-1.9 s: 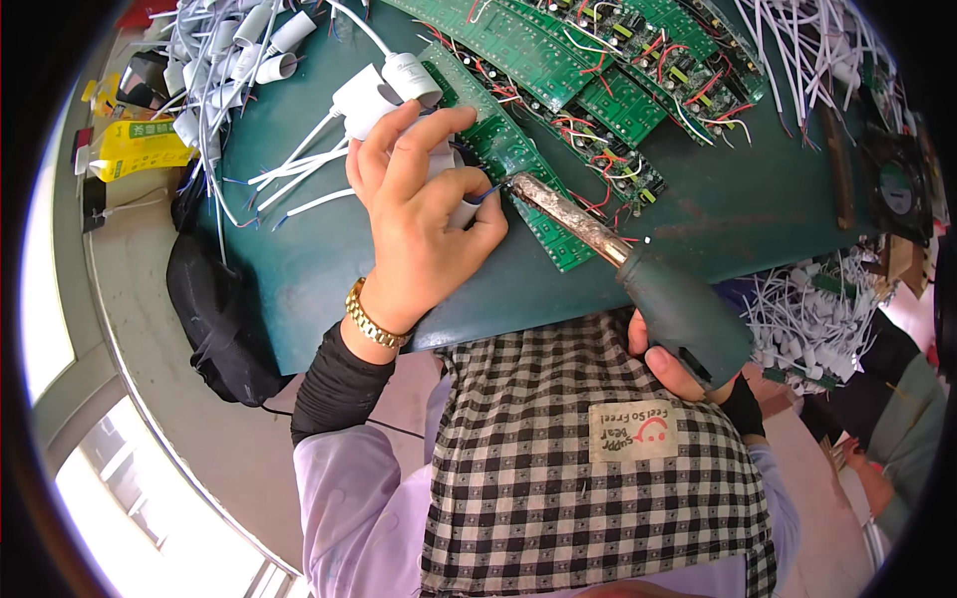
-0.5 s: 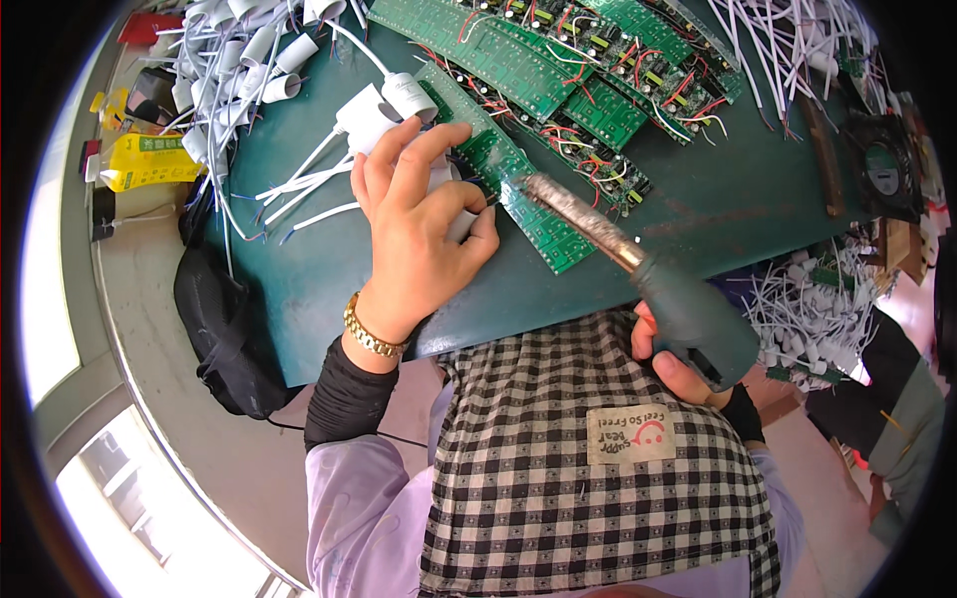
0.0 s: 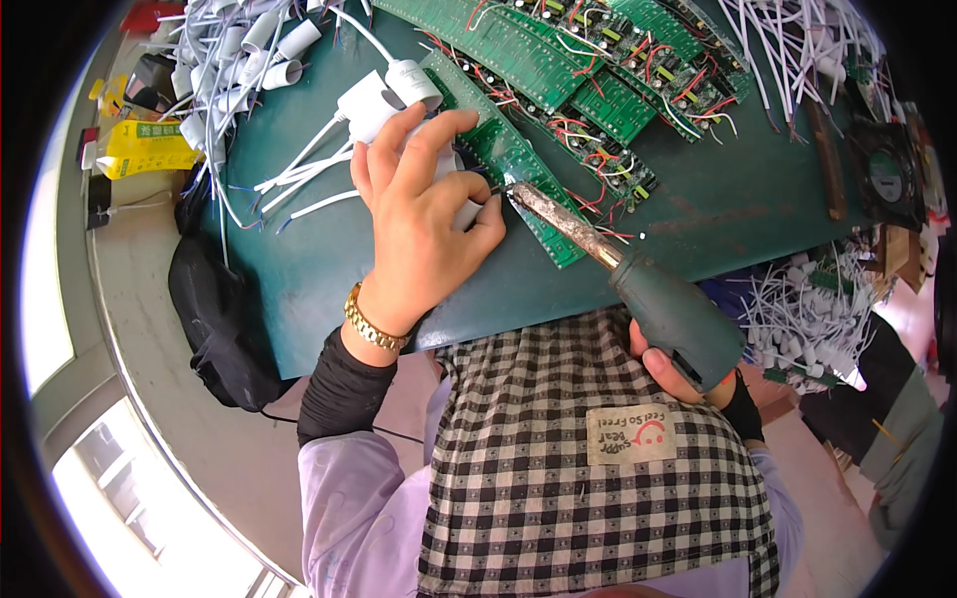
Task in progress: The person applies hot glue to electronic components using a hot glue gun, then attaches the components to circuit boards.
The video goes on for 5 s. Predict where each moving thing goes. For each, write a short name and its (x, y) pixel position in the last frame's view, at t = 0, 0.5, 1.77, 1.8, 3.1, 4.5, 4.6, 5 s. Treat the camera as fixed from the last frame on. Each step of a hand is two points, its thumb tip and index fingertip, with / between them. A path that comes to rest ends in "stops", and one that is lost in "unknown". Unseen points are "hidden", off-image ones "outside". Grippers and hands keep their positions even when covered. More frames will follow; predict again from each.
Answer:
dark green soldering gun with orange trigger: (658, 299) (697, 281) (746, 195) (746, 193) (756, 214) (700, 300) (715, 301) (717, 285)
white lamp socket with cord: (461, 203) (462, 199) (462, 174) stops
white lamp socket with cord: hidden hidden hidden hidden (401, 259) (460, 227) stops
left hand: (479, 201)/(474, 203) (475, 198)/(471, 200) (342, 63)/(355, 46) (312, 49)/(321, 33) (454, 272)/(450, 253) (496, 226)/(500, 215) stops
right hand: (641, 353)/(640, 336) (659, 354)/(650, 278) (722, 279)/(686, 203) (721, 281)/(685, 204) (713, 289)/(687, 212) (671, 374)/(659, 313) (678, 374)/(664, 302) (688, 364)/(666, 289)

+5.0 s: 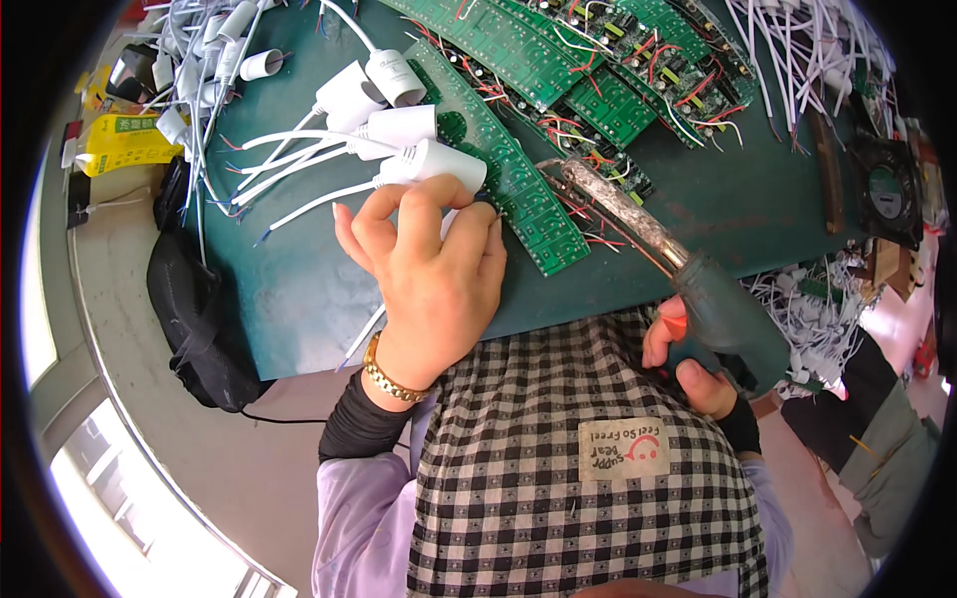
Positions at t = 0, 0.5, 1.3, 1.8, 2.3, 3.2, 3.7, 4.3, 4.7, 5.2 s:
dark green soldering gun with orange trigger: (713, 296) (687, 314) (723, 303) (727, 302) (720, 297) (685, 307) (769, 271) (815, 232) (821, 237) (743, 278)
white lamp socket with cord: (449, 223) (447, 219) (444, 212) (436, 218) (440, 227) (443, 219) (447, 220) (462, 239) (458, 242) (456, 233)
left hand: (482, 231)/(487, 219) (475, 223)/(486, 218) (478, 222)/(481, 220) (477, 227)/(475, 225) (475, 231)/(485, 220) (477, 226)/(484, 224) (478, 226)/(485, 227) (443, 269)/(444, 234) (469, 261)/(488, 212) (461, 264)/(494, 225)
right hand: (681, 376)/(659, 298) (661, 388)/(650, 326) (687, 380)/(670, 300) (693, 376)/(669, 299) (697, 369)/(667, 298) (668, 384)/(646, 331) (732, 356)/(701, 267) (773, 292)/(749, 200) (778, 300)/(758, 207) (721, 356)/(686, 280)

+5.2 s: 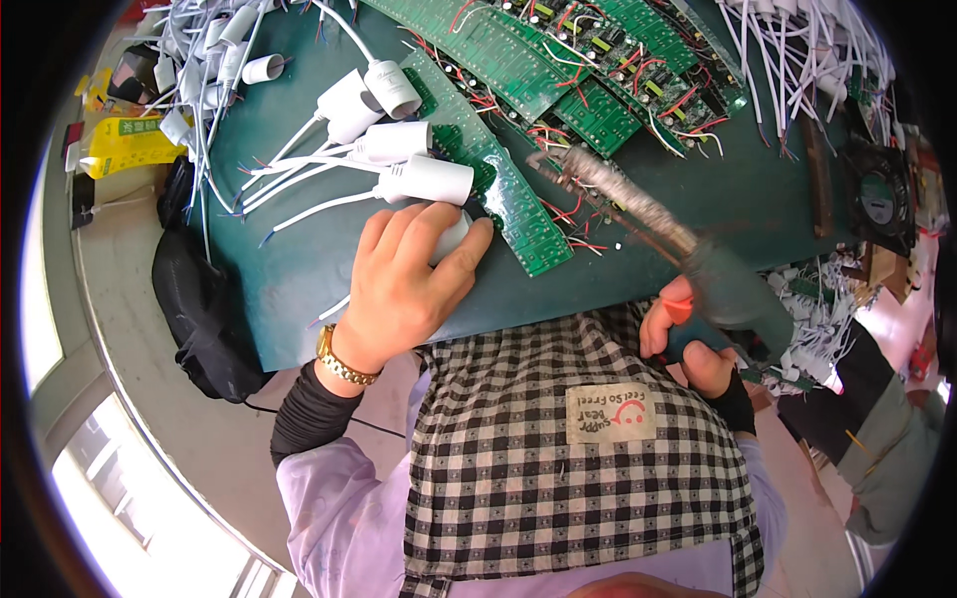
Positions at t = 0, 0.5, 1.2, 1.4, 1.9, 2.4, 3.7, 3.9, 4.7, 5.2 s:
dark green soldering gun with orange trigger: (722, 281) (673, 302) (814, 244) (829, 243) (822, 234) (826, 240) (801, 278) (767, 310) (678, 322) (706, 326)
white lamp socket with cord: (450, 235) (454, 233) (453, 234) (455, 234) (440, 210) (455, 205) stops
left hand: (455, 263)/(485, 228) (451, 262)/(489, 227) (449, 259)/(489, 224) (448, 259)/(491, 227) (439, 254)/(457, 232) (354, 153)/(356, 147) (496, 233)/(502, 223) (491, 234)/(494, 228) unknown
right hand: (698, 354)/(669, 281) (659, 373)/(632, 310) (781, 299)/(759, 208) (793, 289)/(777, 203) (791, 281)/(775, 199) (790, 277)/(777, 201) (755, 324)/(750, 243) (723, 368)/(713, 286) (651, 378)/(647, 338) (672, 388)/(664, 313)

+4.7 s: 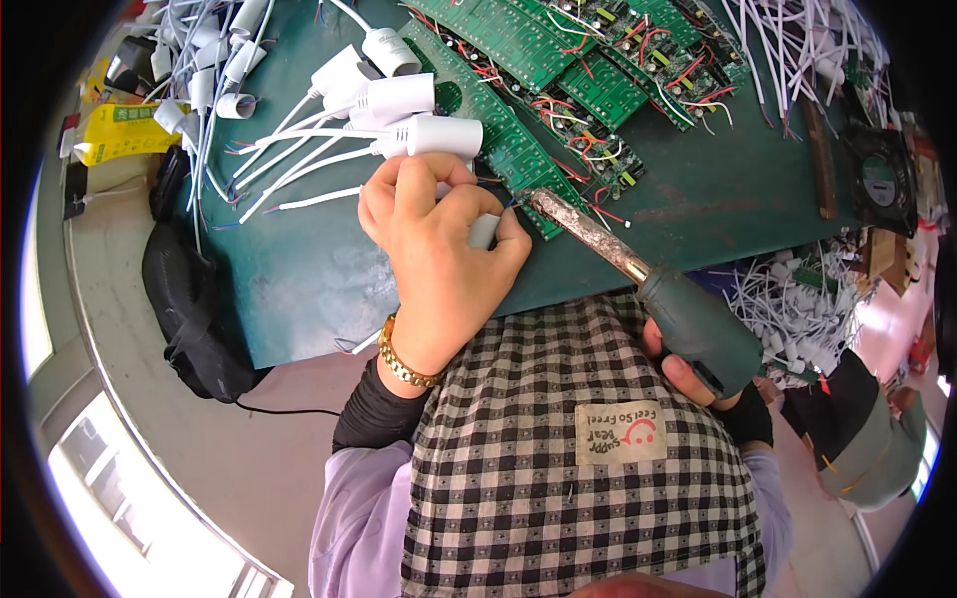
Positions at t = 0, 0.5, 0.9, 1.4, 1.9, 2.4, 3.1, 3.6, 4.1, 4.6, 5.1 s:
dark green soldering gun with orange trigger: (683, 311) (715, 313) (708, 314) (695, 312) (755, 303) (734, 294) (742, 285) (745, 287) (733, 291) (737, 296) (740, 294)
white lamp socket with cord: (479, 231) (481, 231) (480, 232) (483, 232) (487, 231) (475, 236) (474, 207) stops
white lamp socket with cord: hidden hidden hidden hidden hidden hidden hidden (150, 90) (502, 264) stops
right hand: (657, 371)/(651, 329) (681, 380)/(669, 301) (679, 380)/(662, 313) (672, 373)/(661, 331) (710, 368)/(693, 289) (692, 355)/(679, 281) (697, 344)/(693, 269) (695, 344)/(692, 271) (683, 355)/(674, 276) (688, 357)/(677, 277) (698, 355)/(683, 279)

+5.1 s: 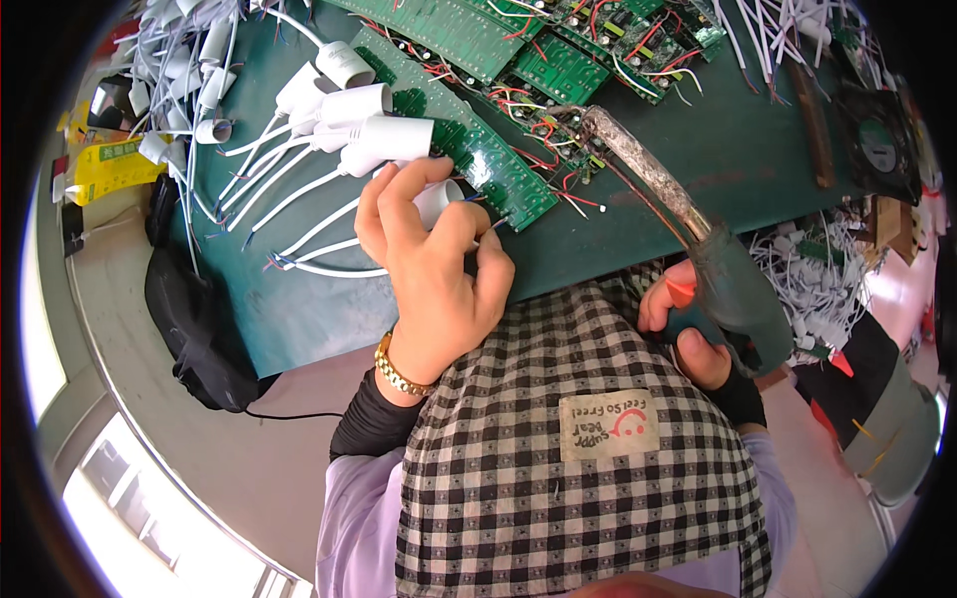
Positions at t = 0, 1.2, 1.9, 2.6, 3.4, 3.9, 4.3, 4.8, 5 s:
dark green soldering gun with orange trigger: (733, 275) (715, 306) (710, 307) (723, 306) (785, 298) (839, 196) (835, 188) (831, 189) (829, 194)
white lamp socket with cord: (396, 139) (396, 139) (396, 139) (396, 139) (396, 139) (396, 139) (396, 139) (403, 138) (398, 161)
white lamp socket with cord: (364, 154) (364, 154) (364, 154) (364, 154) (364, 154) (364, 154) (364, 154) (408, 171) (408, 186)
white lamp socket with cord: (471, 260) hidden hidden hidden hidden hidden hidden (454, 236) (450, 243)
right hand: (689, 342)/(672, 262) (676, 371)/(671, 321) (680, 369)/(669, 320) (692, 369)/(671, 310) (721, 363)/(704, 269) (809, 236)/(790, 147) (809, 234)/(787, 156) (800, 231)/(779, 151) (798, 234)/(777, 154)

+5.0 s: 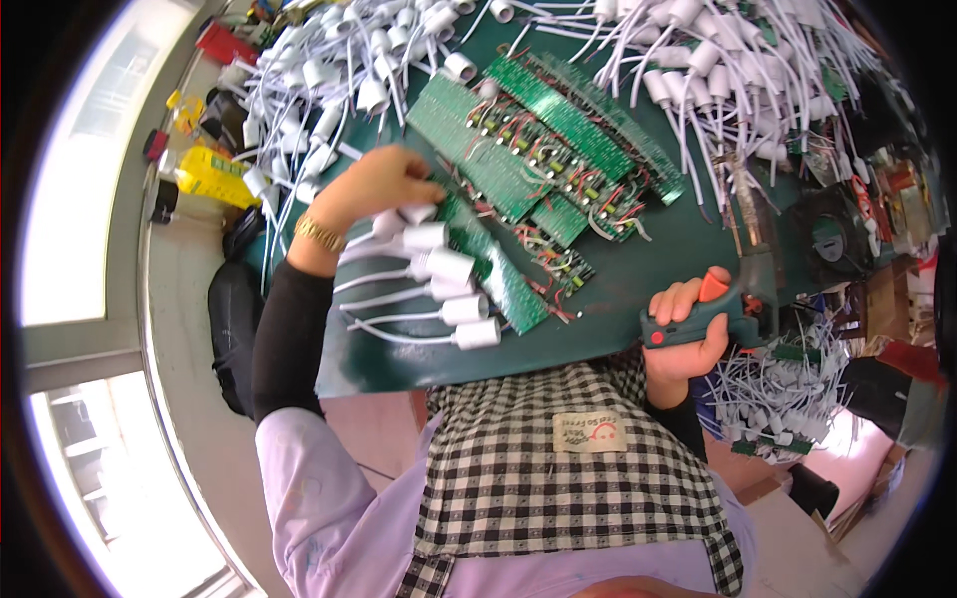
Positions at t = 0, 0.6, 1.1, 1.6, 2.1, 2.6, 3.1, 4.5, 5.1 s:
dark green soldering gun with orange trigger: (754, 284) (741, 308) (742, 322) (753, 311) (753, 304) (745, 277) (758, 289) (764, 292) (754, 287)
long green circuit board: (490, 257) outside outside outside stops
long green circuit board: (553, 160) (553, 160) (553, 160) (553, 160) (553, 160) (553, 160) (496, 169) (495, 277) (495, 277)
white lamp socket with cord: hidden hidden hidden hidden hidden hidden hidden (306, 141) (413, 247)
right hand: (729, 319)/(713, 266) (704, 337)/(704, 284) (703, 350)/(709, 298) (717, 339)/(709, 285) (724, 341)/(715, 286) (721, 327)/(701, 273) (728, 325)/(715, 272) (732, 325)/(724, 274) (721, 328)/(714, 275)

